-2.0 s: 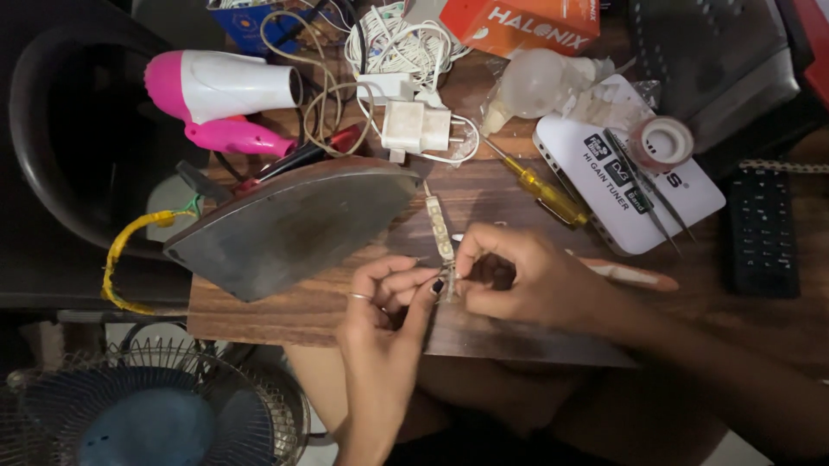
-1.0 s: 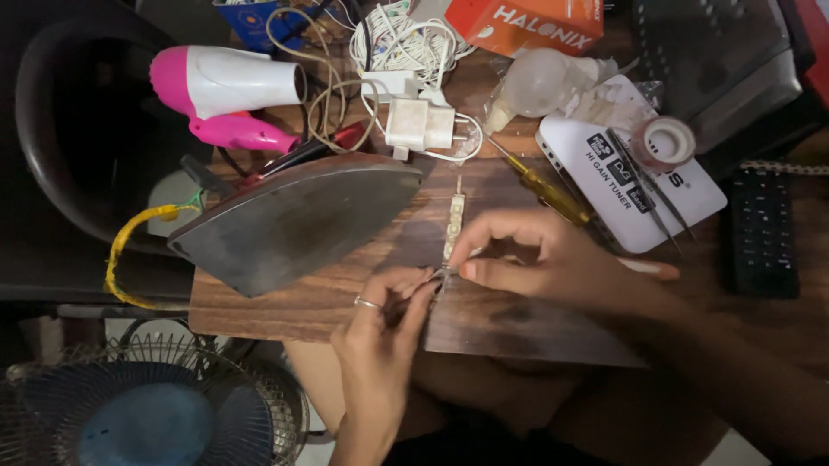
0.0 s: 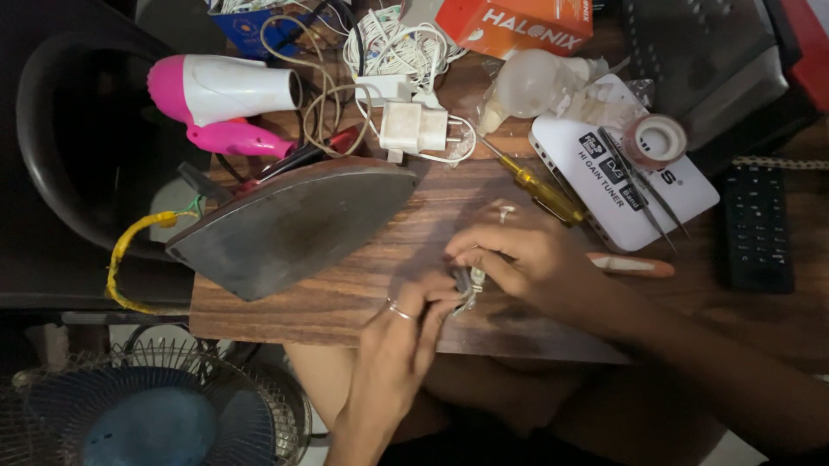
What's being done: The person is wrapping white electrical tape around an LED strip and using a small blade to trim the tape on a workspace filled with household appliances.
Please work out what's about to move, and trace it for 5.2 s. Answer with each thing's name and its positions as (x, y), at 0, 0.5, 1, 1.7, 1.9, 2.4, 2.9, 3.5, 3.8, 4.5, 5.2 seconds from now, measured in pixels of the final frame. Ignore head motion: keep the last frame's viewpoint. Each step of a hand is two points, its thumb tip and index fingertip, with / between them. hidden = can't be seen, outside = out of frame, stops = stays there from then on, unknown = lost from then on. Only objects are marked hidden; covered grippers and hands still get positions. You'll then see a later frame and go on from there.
white LED strip with green and white wires: (475, 276) (485, 229) (451, 260) (454, 258) (455, 258) (455, 239) (464, 225) (440, 223) (445, 214) stops
left hand: (447, 307)/(442, 281) (461, 310)/(459, 287) (431, 294)/(432, 272) (427, 285)/(423, 275) (429, 285)/(427, 274) (419, 279)/(417, 262) (432, 270)/(430, 254) (416, 263)/(423, 243) (425, 261)/(435, 247) (421, 257)/(433, 245) (445, 278)/(434, 250)
right hand: (465, 259)/(456, 247) (458, 275)/(446, 273) (458, 273)/(440, 237) (457, 278)/(454, 245) (455, 280)/(454, 248) (446, 284)/(447, 288) (452, 278)/(440, 281) (454, 280)/(448, 275) (443, 293)/(447, 246) (458, 274)/(452, 249) (465, 261)/(447, 255)

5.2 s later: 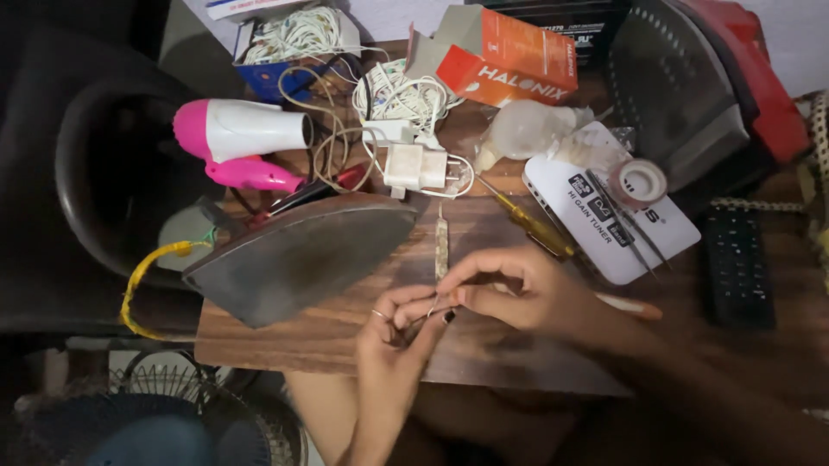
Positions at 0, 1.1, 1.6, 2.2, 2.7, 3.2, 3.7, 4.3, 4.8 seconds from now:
white LED strip with green and white wires: (442, 252) (424, 198) (621, 59) (627, 102) (606, 116) (589, 136) (587, 161) (574, 168) (643, 51)
left hand: (443, 317)/(433, 289) (361, 227)/(389, 175) (645, 102)/(642, 14) (604, 42)/(613, 4) (604, 35)/outside (636, 49)/(659, 12) (654, 72)/(692, 43) (658, 81)/outside (665, 24)/outside
right hand: (462, 301)/(445, 294) (462, 241)/(467, 203) (702, 129)/(720, 83) (745, 25)/(726, 16) (711, 76)/(732, 44) (809, 91)/(767, 38) (697, 99)/(709, 69) (673, 122)/(696, 95) (665, 126)/(668, 90)

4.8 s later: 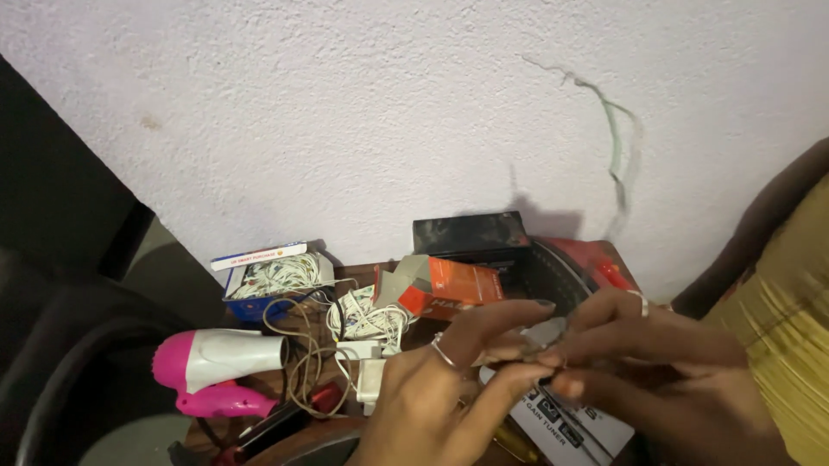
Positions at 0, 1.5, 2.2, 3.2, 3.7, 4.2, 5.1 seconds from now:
white LED strip with green and white wires: (534, 359) (532, 308) (533, 352) (558, 324) (515, 429) (563, 321) (558, 372)
left hand: (536, 371)/(533, 306) (511, 328)/(501, 299) (523, 359)/(514, 320) (524, 341)/(535, 311) (548, 379)/(564, 356) (538, 364)/(554, 319) (557, 377)/(543, 334)
right hand: (564, 393)/(559, 364) (571, 345)/(572, 334) (595, 336)/(593, 330) (606, 350)/(605, 325) (596, 357)/(572, 341) (600, 335)/(610, 318) (580, 378)/(592, 373)

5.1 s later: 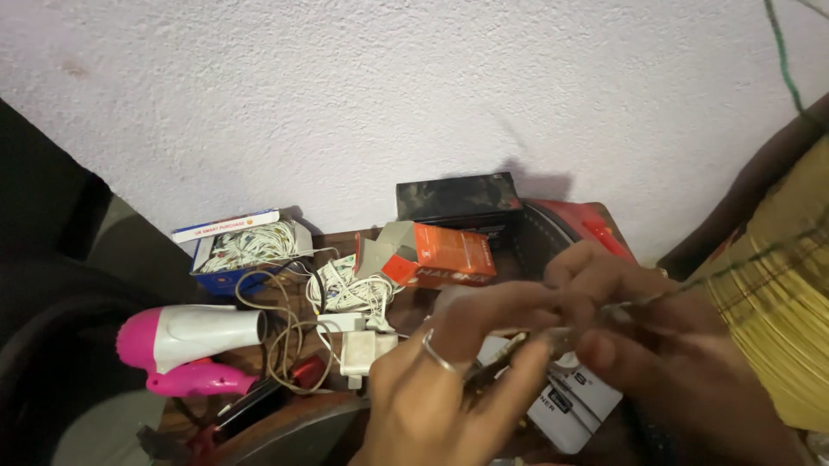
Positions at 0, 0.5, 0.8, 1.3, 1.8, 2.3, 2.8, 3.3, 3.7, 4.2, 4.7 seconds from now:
white LED strip with green and white wires: (551, 339) (525, 350) (497, 381) (485, 391) (500, 412) (499, 403) (505, 380) (499, 384) (496, 394) (495, 386) (489, 384)
left hand: (551, 345)/(537, 300) (509, 369)/(513, 336) (491, 400)/(488, 367) (466, 404)/(476, 394) (475, 419)/(474, 389) (476, 407)/(471, 378) (475, 404)/(481, 385) (469, 388)/(466, 367) (466, 394)/(476, 380) (472, 398)/(481, 387) (470, 397)/(474, 384)
right hand: (572, 344)/(583, 339) (549, 360)/(534, 331) (517, 390)/(504, 372) (508, 400)/(499, 392) (508, 412)/(504, 406) (527, 419)/(527, 417) (512, 396)/(502, 397) (524, 403)/(515, 382) (524, 403)/(516, 395) (511, 392)/(502, 385) (497, 403)/(490, 390)

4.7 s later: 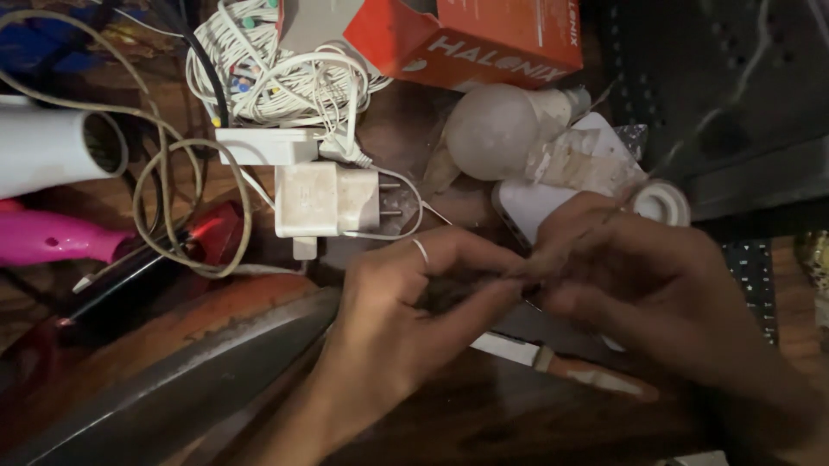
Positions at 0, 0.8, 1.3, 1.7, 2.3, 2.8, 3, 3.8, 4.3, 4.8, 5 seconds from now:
white LED strip with green and white wires: (544, 269) (546, 272) (543, 280) (541, 275) (546, 280) (529, 273) (530, 272) (570, 260) (530, 274) (523, 273) (512, 262)
left hand: (510, 291)/(516, 266) (497, 277)/(515, 234) (503, 280)/(524, 245) (514, 276)/(520, 240) (506, 273)/(509, 238) (503, 264)/(517, 234) (505, 268)/(515, 230) (503, 263)/(517, 240) (499, 260)/(500, 231) (496, 261)/(504, 234) (484, 254)/(506, 234)
right hand: (554, 301)/(539, 275) (564, 276)/(553, 243) (562, 266)/(559, 236) (558, 282)/(554, 280) (549, 286)/(549, 247) (556, 281)/(549, 259) (559, 277)/(549, 274) (546, 289)/(548, 269) (546, 285)/(542, 262) (553, 272)/(547, 255) (553, 254)/(541, 244)

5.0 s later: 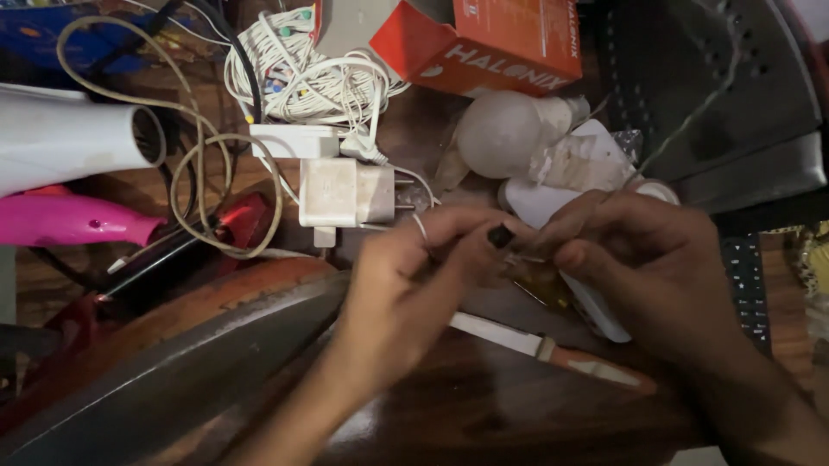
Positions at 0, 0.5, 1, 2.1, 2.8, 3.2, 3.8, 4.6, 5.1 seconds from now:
white LED strip with green and white wires: (521, 256) (542, 259) (544, 273) (552, 277) (477, 320) (558, 314) (391, 390) (464, 277) (458, 284)
small roll of tape: (653, 195) (653, 195) (653, 195) (653, 195) (653, 195) (653, 195) (653, 195) (663, 192) (749, 231)
left hand: (494, 247)/(515, 229) (507, 268)/(527, 259) (512, 270)/(536, 263) (518, 287)/(540, 268) (512, 284)/(531, 280) (534, 309)/(548, 308) (367, 277)/(394, 258) (503, 202)/(523, 181) (501, 207)/(528, 186)
right hand: (560, 250)/(548, 241) (560, 260)/(551, 243) (561, 270)/(545, 257) (575, 257)/(566, 248) (553, 259)/(552, 256) (565, 280)/(565, 271) outside/(818, 112) (698, 237)/(647, 196) (708, 250)/(774, 173)

